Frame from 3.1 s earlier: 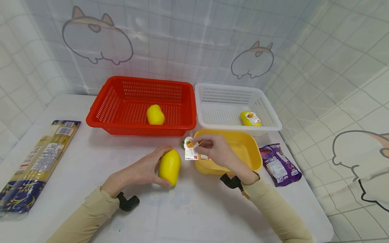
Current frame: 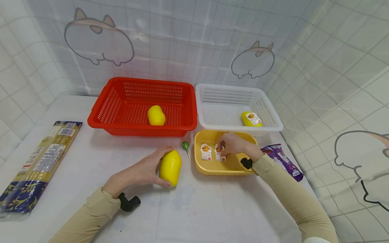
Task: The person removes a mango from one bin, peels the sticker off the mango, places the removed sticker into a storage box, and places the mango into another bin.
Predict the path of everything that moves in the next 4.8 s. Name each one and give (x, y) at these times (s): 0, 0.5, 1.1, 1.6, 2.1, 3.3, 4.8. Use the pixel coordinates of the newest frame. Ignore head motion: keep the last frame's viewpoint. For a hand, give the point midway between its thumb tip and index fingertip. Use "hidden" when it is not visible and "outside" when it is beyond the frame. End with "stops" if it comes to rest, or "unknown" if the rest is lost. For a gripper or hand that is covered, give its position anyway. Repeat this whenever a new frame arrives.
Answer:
right hand: (215, 154) (214, 154) (218, 153) (219, 153) (221, 153) (211, 150) (172, 156)

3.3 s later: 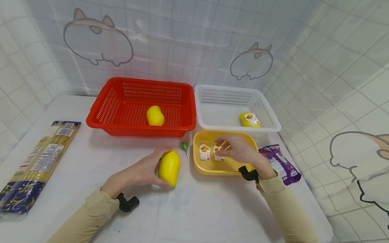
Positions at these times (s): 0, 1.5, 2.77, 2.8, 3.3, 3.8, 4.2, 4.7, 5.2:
left hand: (167, 167) (165, 168) (165, 167) (165, 167) (163, 168) (149, 152) (134, 140) (114, 128) (95, 116)
right hand: (210, 150) (171, 156) (164, 160) stops

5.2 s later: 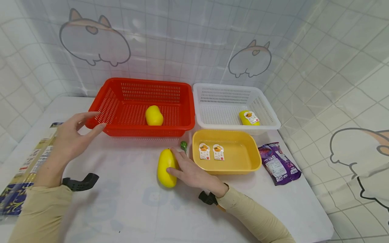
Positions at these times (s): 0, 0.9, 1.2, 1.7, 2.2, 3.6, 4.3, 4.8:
plain yellow mango: (167, 168) (166, 168) (166, 169) (166, 169) (165, 169) (168, 133) (167, 121) (165, 117)
left hand: (93, 117) (84, 117) stops
right hand: (162, 159) (160, 160) (159, 161) (159, 162) (159, 161) (162, 124) (161, 112) (159, 108)

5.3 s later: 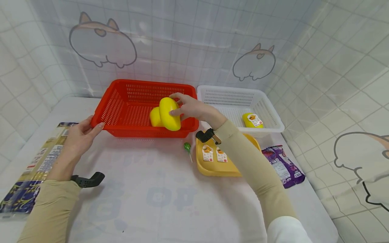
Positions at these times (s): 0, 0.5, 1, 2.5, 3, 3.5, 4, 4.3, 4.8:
plain yellow mango: (156, 117) (156, 117) (156, 117) (156, 117) (150, 117) (147, 117) (147, 116) (150, 117) (150, 117)

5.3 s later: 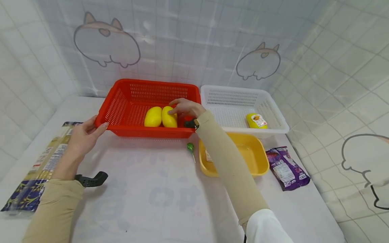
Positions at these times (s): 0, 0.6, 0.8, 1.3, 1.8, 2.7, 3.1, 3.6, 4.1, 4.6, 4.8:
right hand: (162, 109) (164, 101) (165, 100) (164, 102) (167, 107) (187, 113) (194, 114) (205, 113) (216, 112) (228, 111) (232, 110)

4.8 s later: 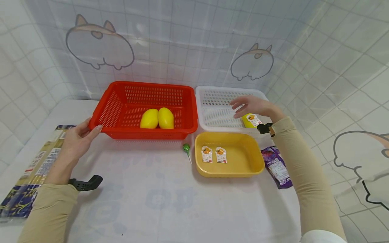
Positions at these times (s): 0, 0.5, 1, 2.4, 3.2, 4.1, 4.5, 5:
right hand: (227, 111) (236, 109) (242, 111) (242, 119) (243, 121) (241, 117) (242, 115) unknown

